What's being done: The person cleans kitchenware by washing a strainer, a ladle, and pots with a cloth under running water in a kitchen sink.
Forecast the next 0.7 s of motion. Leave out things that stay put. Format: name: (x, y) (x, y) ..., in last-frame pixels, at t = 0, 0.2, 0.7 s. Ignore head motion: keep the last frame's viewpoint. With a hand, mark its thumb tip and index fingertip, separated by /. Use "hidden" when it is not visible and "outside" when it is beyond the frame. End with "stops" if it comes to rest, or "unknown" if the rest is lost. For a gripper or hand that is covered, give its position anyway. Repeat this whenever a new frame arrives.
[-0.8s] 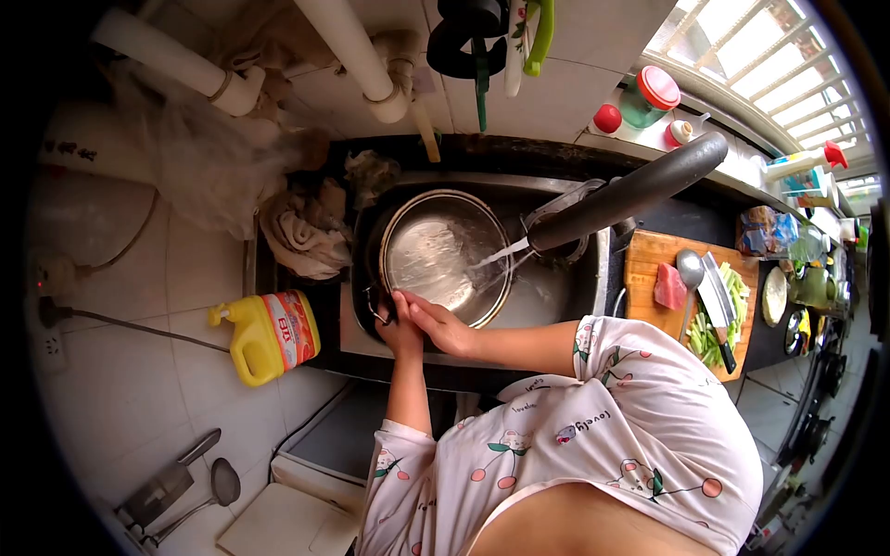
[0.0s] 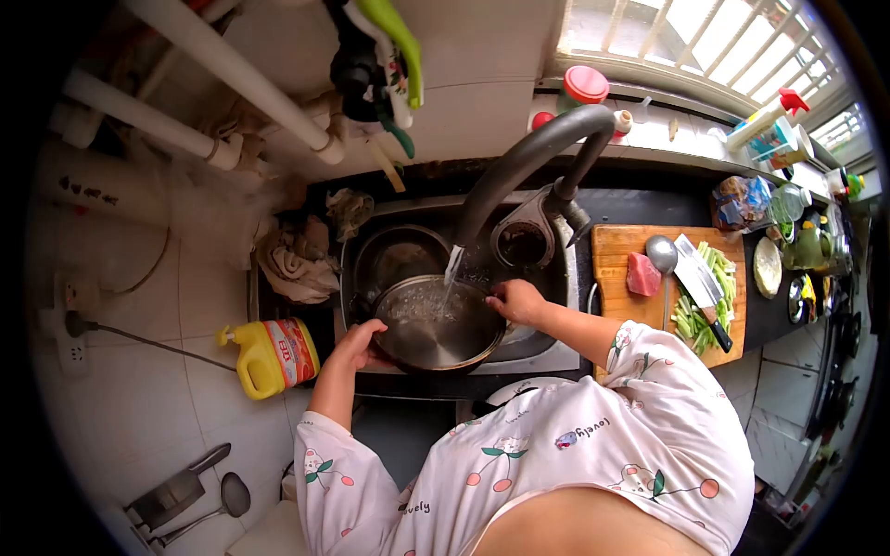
dark metal pot with shiny interior: (438, 325) (429, 343) (422, 351)
left hand: (383, 325)/(389, 330) (378, 312)/(384, 338) (370, 310)/(361, 342)
right hand: (489, 305)/(494, 294) (494, 338)/(496, 332) (483, 363)/(485, 361)

